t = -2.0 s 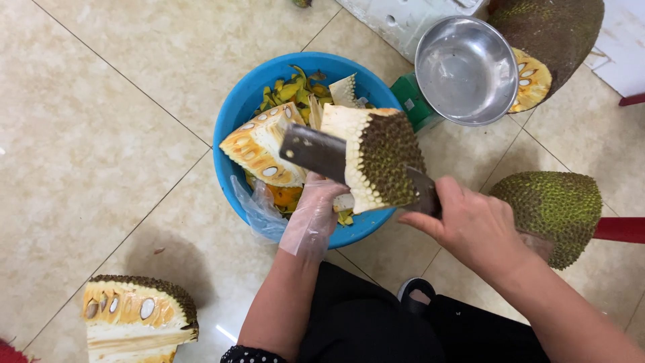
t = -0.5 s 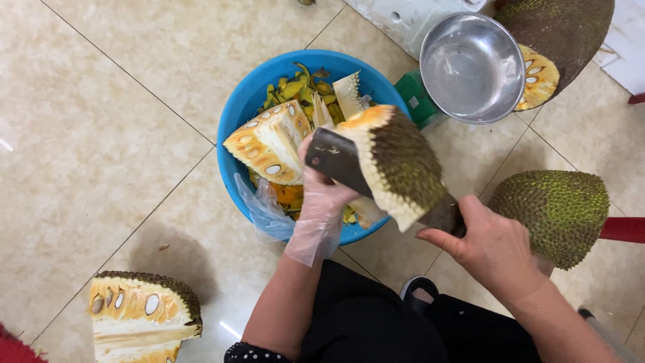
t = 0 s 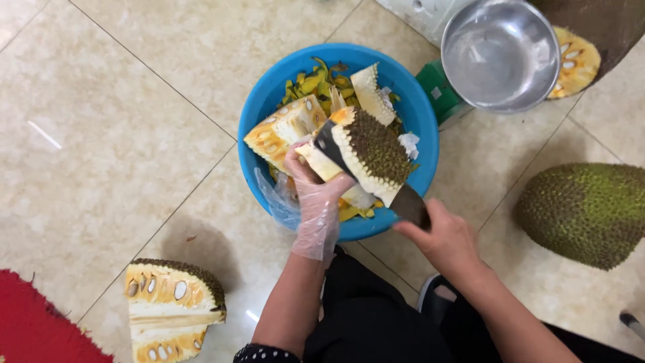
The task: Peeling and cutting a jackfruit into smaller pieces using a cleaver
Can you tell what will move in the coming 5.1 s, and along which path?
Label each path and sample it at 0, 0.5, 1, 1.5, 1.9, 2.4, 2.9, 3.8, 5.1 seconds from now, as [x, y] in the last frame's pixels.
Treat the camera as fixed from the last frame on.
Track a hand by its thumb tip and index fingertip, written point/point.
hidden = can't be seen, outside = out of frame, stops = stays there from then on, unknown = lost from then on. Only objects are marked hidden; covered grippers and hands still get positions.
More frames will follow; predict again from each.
cleaver with wooden handle: [405, 202] [396, 176] [327, 131] [430, 179] [444, 173] [413, 176] [395, 181] [398, 187] [448, 227]
jackfruit chunk: [355, 159] [335, 145] [375, 146] [364, 149] [360, 146] [363, 179] [353, 188] [339, 187] [342, 171]
left hand: [361, 176]/[307, 146] [347, 162]/[293, 130] [382, 183]/[321, 132] [352, 176]/[317, 118] [356, 178]/[321, 117] [353, 189]/[341, 150] [340, 190]/[330, 159] [330, 185]/[314, 159] [319, 172]/[320, 154]
right hand: [390, 218]/[426, 222] [383, 194]/[417, 196] [389, 200]/[442, 192] [417, 207]/[462, 189] [442, 209]/[492, 197] [401, 198]/[440, 191] [391, 204]/[424, 206] [398, 207]/[435, 219] [477, 263]/[515, 257]

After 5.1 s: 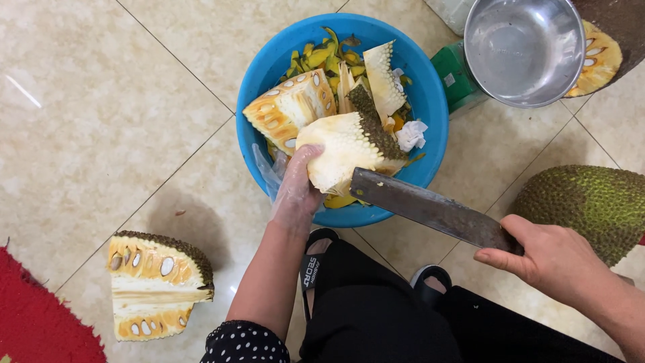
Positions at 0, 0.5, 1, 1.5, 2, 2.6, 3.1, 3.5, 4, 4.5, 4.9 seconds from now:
cleaver with wooden handle: [448, 216] [406, 181] [432, 185] [435, 174] [419, 177] [436, 211] [415, 200] [430, 208] [427, 180] [434, 210] [428, 195]
jackfruit chunk: [345, 150] [361, 151] [371, 167] [360, 173] [334, 179] [334, 156] [339, 144] [328, 151] [341, 165] [341, 149] [342, 148]
left hand: [321, 149]/[323, 131] [342, 153]/[326, 124] [335, 149]/[347, 134] [337, 160]/[346, 143] [304, 172]/[324, 147] [305, 152]/[322, 130] [310, 150]/[319, 128] [299, 150]/[314, 124] [311, 155]/[322, 130] [308, 142]/[319, 132] [310, 147]/[317, 137]
right hand: [475, 253]/[513, 251] [413, 204]/[447, 208] [420, 208]/[456, 200] [430, 195]/[462, 196] [434, 191]/[459, 218] [471, 254]/[507, 244] [441, 239]/[473, 230] [454, 241]/[487, 229] [464, 219]/[492, 219] [463, 244]/[503, 229] [453, 231]/[491, 221]

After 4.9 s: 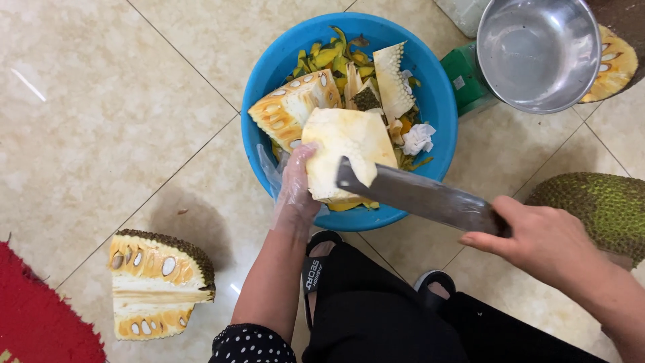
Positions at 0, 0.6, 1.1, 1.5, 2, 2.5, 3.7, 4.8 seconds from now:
cleaver with wooden handle: [435, 201] [417, 170] [409, 166] [426, 184] [441, 120] [447, 160] [393, 187] [420, 185]
jackfruit chunk: [348, 151] [372, 179] [360, 186] [331, 163] [375, 169] [358, 157] [351, 134] [345, 167]
left hand: [315, 150]/[322, 139] [338, 159]/[347, 158] [333, 156]/[345, 157] [299, 145]/[314, 133] [349, 168]/[346, 116] [314, 130]/[351, 120] [326, 108]/[366, 103] [303, 171]/[328, 168]
right hand: [461, 239]/[500, 229] [428, 203]/[462, 196] [414, 188]/[453, 196] [444, 196]/[451, 228] [414, 176]/[412, 172] [443, 191]/[438, 180] [411, 214]/[441, 210] [431, 213]/[456, 216]

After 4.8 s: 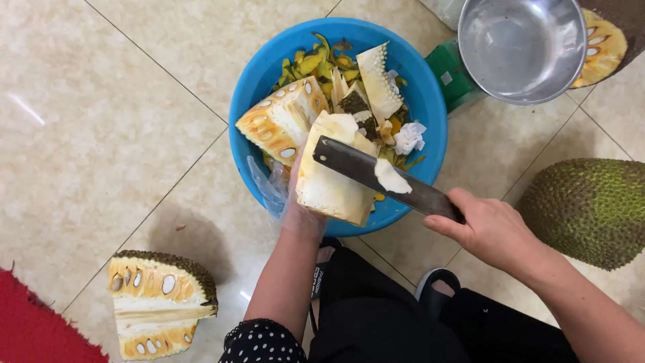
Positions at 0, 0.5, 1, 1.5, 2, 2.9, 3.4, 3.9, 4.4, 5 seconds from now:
cleaver with wooden handle: [411, 192] [379, 175] [371, 159] [383, 160] [408, 212] [395, 136] [417, 173] [421, 182] [529, 215] [451, 164]
jackfruit chunk: [338, 175] [350, 190] [358, 190] [363, 189] [331, 166] [349, 183] [311, 201] [319, 203] [317, 208] [324, 203]
left hand: [295, 182]/[320, 177] [305, 196]/[326, 192] [328, 155]/[346, 153] [336, 157]/[351, 156] [319, 146]/[340, 139] [313, 145]/[336, 136] [279, 175]/[304, 162] [279, 177]/[304, 163] [267, 183]/[294, 164] [278, 172]/[315, 158]
right hand: [423, 219]/[450, 221] [388, 202]/[421, 203] [388, 188]/[423, 195] [399, 188]/[433, 203] [444, 246]/[471, 234] [412, 168]/[439, 191] [426, 206]/[444, 200] [444, 197]/[450, 198] [561, 251]/[571, 242] [464, 234]/[464, 210]

